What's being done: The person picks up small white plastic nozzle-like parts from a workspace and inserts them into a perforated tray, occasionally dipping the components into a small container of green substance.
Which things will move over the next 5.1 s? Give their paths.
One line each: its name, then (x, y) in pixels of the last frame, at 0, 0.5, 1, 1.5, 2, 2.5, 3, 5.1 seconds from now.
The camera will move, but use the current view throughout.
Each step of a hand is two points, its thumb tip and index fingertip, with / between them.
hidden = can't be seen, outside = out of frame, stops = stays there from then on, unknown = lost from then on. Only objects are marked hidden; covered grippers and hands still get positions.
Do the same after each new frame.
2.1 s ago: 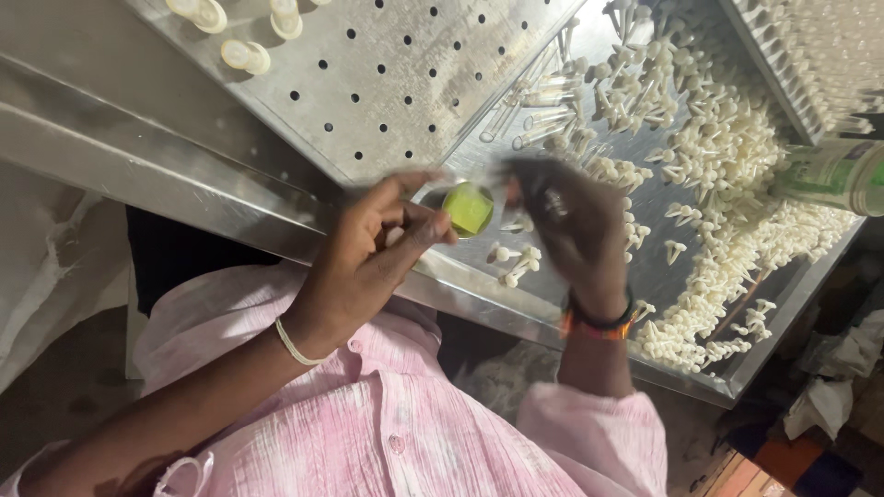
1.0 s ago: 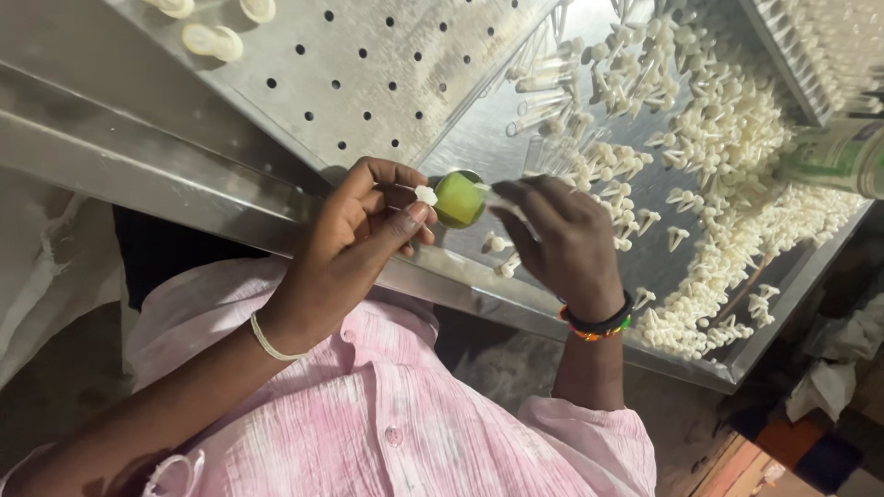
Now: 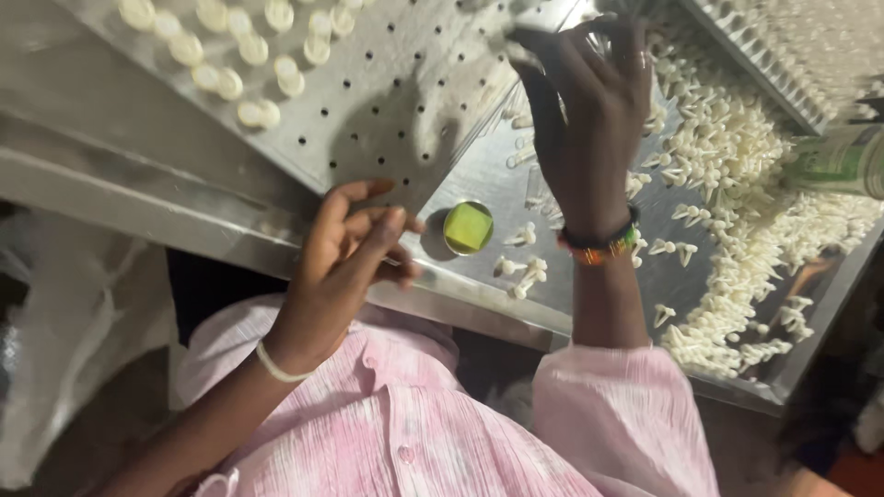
handful of white plastic nozzles: hidden hidden hidden hidden (589, 131) (460, 96) (463, 271) (424, 269)
left hand: (390, 224)/(397, 198) (488, 276)/(487, 251) (456, 129)/(444, 69) (511, 144)/(516, 110) (599, 141)/(595, 135) (498, 101)/(503, 88) (481, 241)/(482, 239) (424, 237)/(431, 221)
right hand: (520, 74)/(517, 52) (568, 17)/outside (575, 297)/(573, 299) (591, 314)/(588, 322) (587, 309)/(584, 315) (595, 290)/(594, 293) (594, 196)/(605, 188) (606, 41)/(620, 38)

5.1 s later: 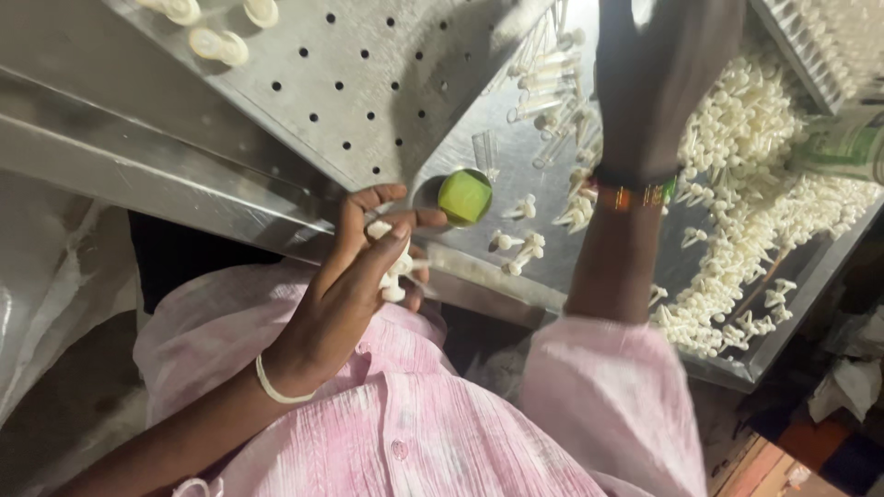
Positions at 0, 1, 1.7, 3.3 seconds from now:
handful of white plastic nozzles: (392, 262) (407, 266) (421, 258) (387, 263)
clear plastic tube: hidden (490, 199) (505, 232) hidden
left hand: (394, 228)/(406, 208) (410, 222)/(424, 227) (426, 234)/(449, 228) (387, 219)/(393, 254)
right hand: (628, 13)/(645, 12) (484, 211)/(493, 191) (508, 240)/(522, 227) unknown

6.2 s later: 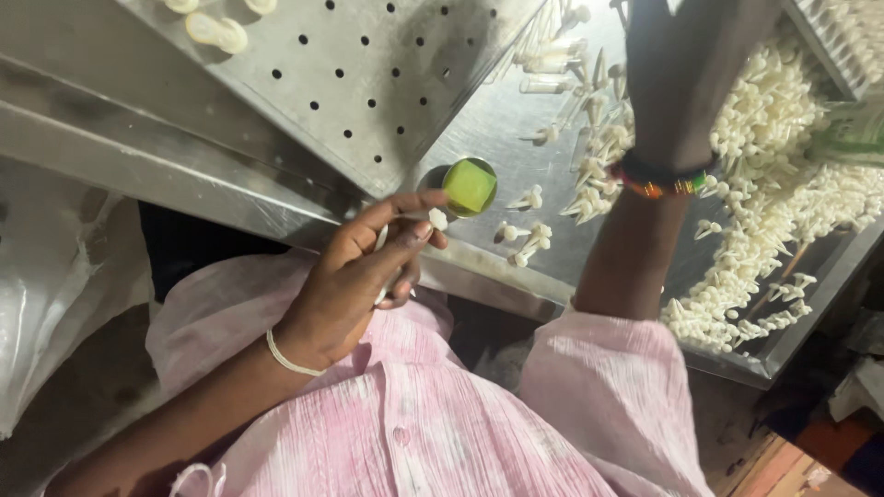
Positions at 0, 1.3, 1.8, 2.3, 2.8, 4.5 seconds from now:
handful of white plastic nozzles: (403, 248) (380, 245) (393, 250) (386, 231) (379, 245) (391, 239)
left hand: (422, 234)/(443, 210) (436, 242)/(448, 228) (407, 245)/(419, 205) (417, 231)/(424, 201) (432, 237)/(449, 216) (407, 239)/(409, 235)

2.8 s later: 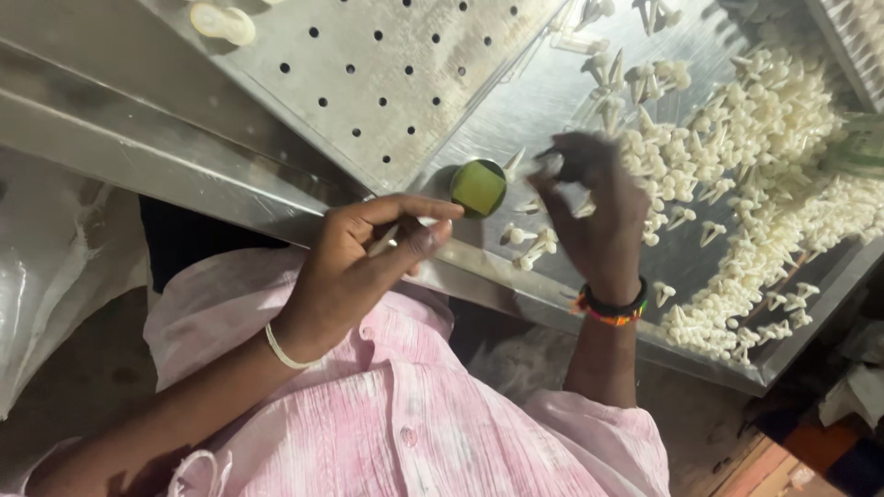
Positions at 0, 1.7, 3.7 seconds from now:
handful of white plastic nozzles: (389, 240) (402, 235) (425, 244)
left hand: (444, 235)/(461, 214) (419, 236)/(420, 231) (431, 249)/(452, 218)
right hand: (537, 164)/(560, 145) (643, 10)/outside outside

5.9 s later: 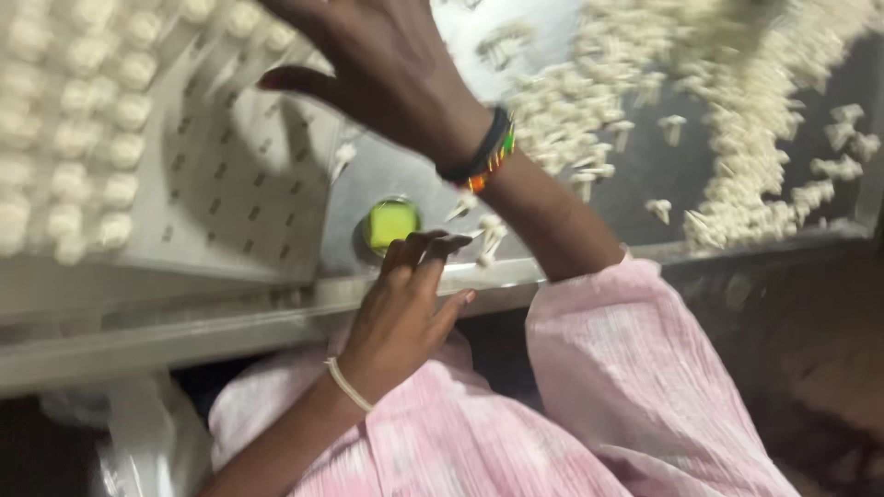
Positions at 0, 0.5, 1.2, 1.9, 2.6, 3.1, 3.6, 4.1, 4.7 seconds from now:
handful of white plastic nozzles: hidden hidden (482, 143) (546, 172) (494, 124) (514, 135) (478, 132) (491, 123) (460, 129)
left hand: (468, 292)/(459, 248) (519, 229)/(528, 155) (492, 125)/(488, 132) (553, 185)/(546, 163) (514, 99)/(520, 104) (524, 116)/(524, 122) (489, 94)/(500, 106) (505, 92)/(516, 94) (468, 105)/(470, 106)

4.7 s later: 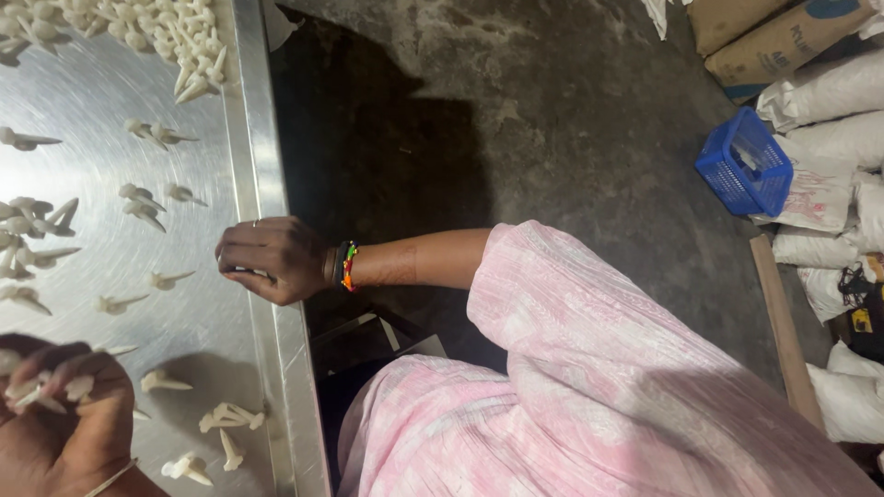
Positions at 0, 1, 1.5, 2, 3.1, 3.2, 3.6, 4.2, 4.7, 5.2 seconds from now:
handful of white plastic nozzles: (39, 387) (73, 362) (81, 356) outside outside outside outside outside outside outside
clear plastic tube: hidden hidden hidden hidden hidden hidden hidden outside (65, 483) outside
left hand: outside (15, 337)/(30, 336) (27, 333)/(14, 319) (137, 477)/(143, 453) outside outside outside outside outside outside
right hand: (232, 278)/(233, 269) (244, 276)/(244, 269) (264, 252)/(261, 248) (261, 219)/(261, 212) outside outside outside outside (76, 485)/(80, 466) outside

